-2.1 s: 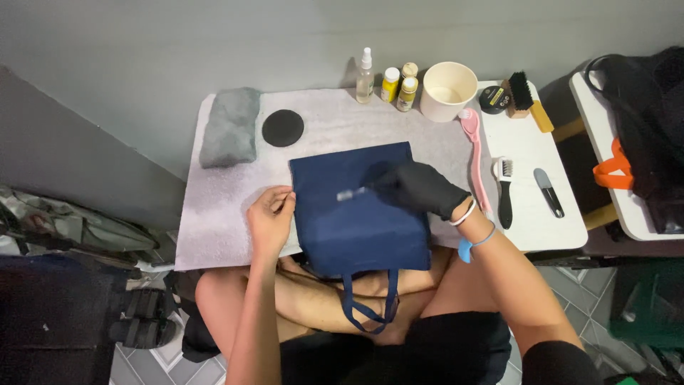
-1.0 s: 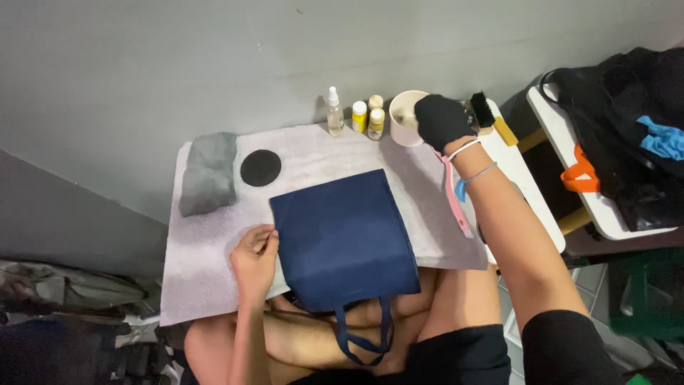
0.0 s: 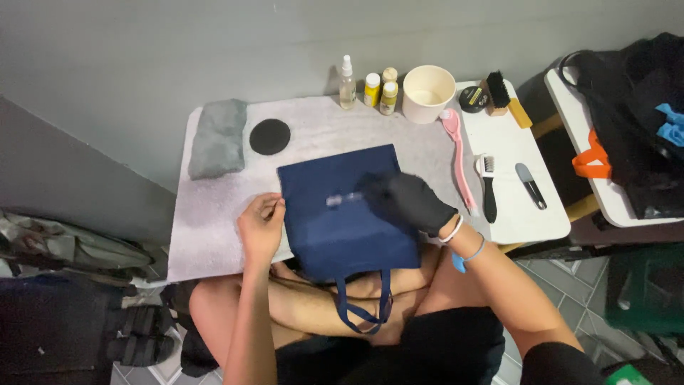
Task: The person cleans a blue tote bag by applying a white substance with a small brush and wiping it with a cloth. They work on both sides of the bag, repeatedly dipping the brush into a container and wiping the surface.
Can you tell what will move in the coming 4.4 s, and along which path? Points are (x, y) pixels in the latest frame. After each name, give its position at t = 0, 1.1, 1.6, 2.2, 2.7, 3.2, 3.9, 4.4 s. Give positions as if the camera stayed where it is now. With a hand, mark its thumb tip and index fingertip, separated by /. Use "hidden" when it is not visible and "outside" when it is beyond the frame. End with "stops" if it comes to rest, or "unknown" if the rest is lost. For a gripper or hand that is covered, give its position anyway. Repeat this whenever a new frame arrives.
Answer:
small clear toothbrush: (361, 196) (357, 217) (364, 222) (382, 208) (368, 205) (394, 214) (378, 214) (312, 228)
right hand: (370, 195)/(365, 195) (363, 235)/(359, 223) (369, 239)/(373, 229) (385, 226)/(383, 211) (370, 219)/(370, 207) (388, 230)/(391, 217) (372, 227)/(375, 211) (318, 250)/(314, 234)

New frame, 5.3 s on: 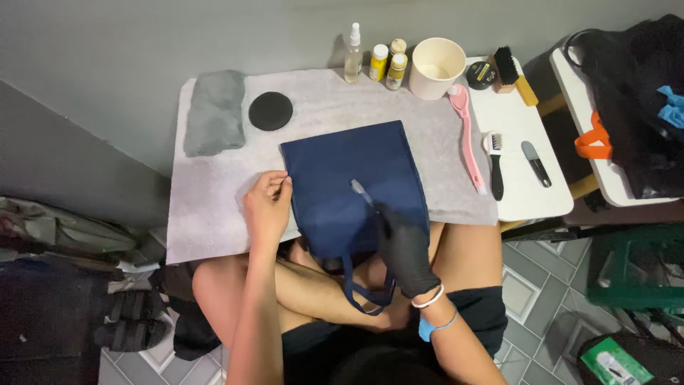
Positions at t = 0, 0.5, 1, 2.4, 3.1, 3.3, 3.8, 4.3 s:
small clear toothbrush: (369, 201) (467, 69) (443, 72) (345, 201) (353, 185) (356, 189) (361, 180) (369, 193)
right hand: (371, 217)/(378, 208) (475, 78)/(471, 71) (460, 70)/(457, 69) (354, 198)/(338, 199) (358, 182)/(354, 184) (366, 184)/(360, 186) (370, 176)/(362, 177) (378, 187)/(367, 191)

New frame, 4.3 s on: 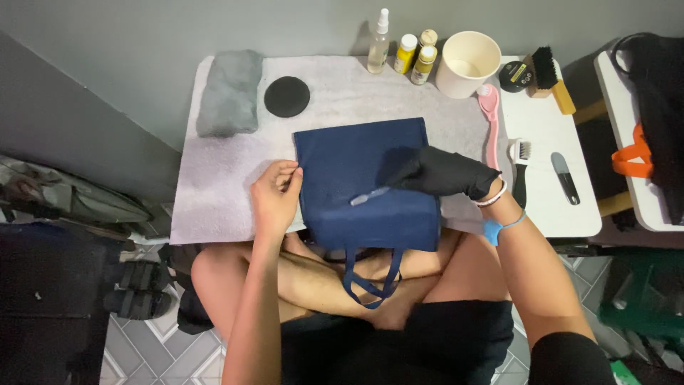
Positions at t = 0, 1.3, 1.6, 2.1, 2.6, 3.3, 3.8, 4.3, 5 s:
small clear toothbrush: (382, 190) (336, 193) (335, 184) (343, 183) (352, 173) (393, 189) (397, 191) (400, 191) (472, 69)
right hand: (392, 185)/(380, 188) (339, 188)/(334, 192) (340, 181)/(335, 188) (346, 180)/(341, 184) (347, 171)/(341, 174) (411, 187)/(402, 184) (410, 187)/(401, 186) (419, 192)/(410, 191) (504, 61)/(501, 54)

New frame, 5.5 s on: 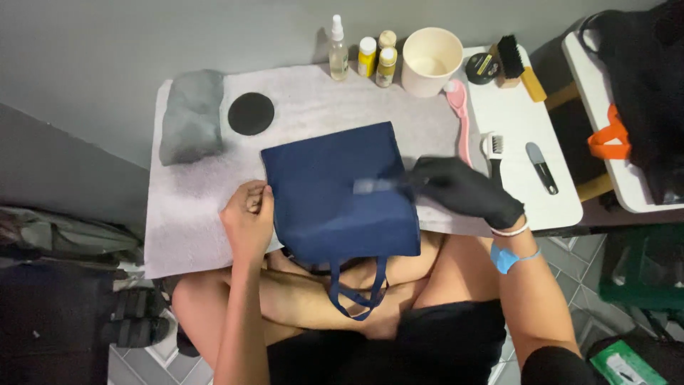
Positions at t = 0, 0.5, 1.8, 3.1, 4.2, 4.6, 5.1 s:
small clear toothbrush: (391, 184) (371, 202) (400, 183) (360, 209) (357, 206) (369, 187) (373, 201)
right hand: (414, 184)/(406, 190) (382, 198)/(370, 197) (418, 181)/(408, 180) (372, 207)/(356, 205) (366, 203)/(357, 202) (383, 188)/(375, 187) (384, 203)/(373, 201)

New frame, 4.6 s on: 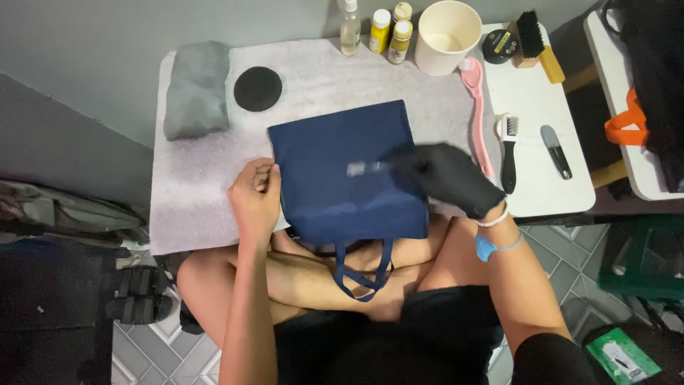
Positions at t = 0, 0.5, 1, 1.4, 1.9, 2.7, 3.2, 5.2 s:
small clear toothbrush: (382, 166) (386, 179) (416, 175) (406, 165) (411, 205) (420, 215) (418, 201) (410, 176)
right hand: (396, 167)/(387, 166) (397, 182)/(385, 179) (439, 178)/(425, 174) (421, 173)/(416, 170) (432, 244)/(421, 214) (429, 245)/(424, 226) (428, 235)/(426, 211) (411, 207)/(411, 178)

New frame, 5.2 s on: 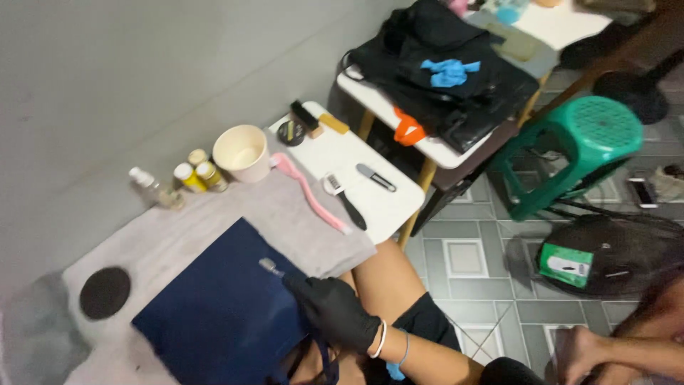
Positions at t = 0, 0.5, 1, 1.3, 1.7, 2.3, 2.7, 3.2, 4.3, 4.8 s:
navy blue tote bag: (227, 312) (227, 312) (227, 312) (237, 305) (241, 302) (242, 305) (240, 307) (234, 369) (209, 312) (208, 307)
small clear toothbrush: (284, 276) (284, 276) (291, 271) (282, 301) (306, 267) (312, 277) (334, 264) (343, 230) (264, 229) (300, 294)
right hand: (304, 299)/(285, 277) (309, 301)/(288, 279) (321, 303)/(296, 278) (308, 318)/(287, 300) (330, 289)/(320, 271) (327, 289)/(322, 278) (319, 302)/(343, 295) (330, 302)/(328, 275) (262, 254)/(280, 251) (306, 278)/(289, 272)

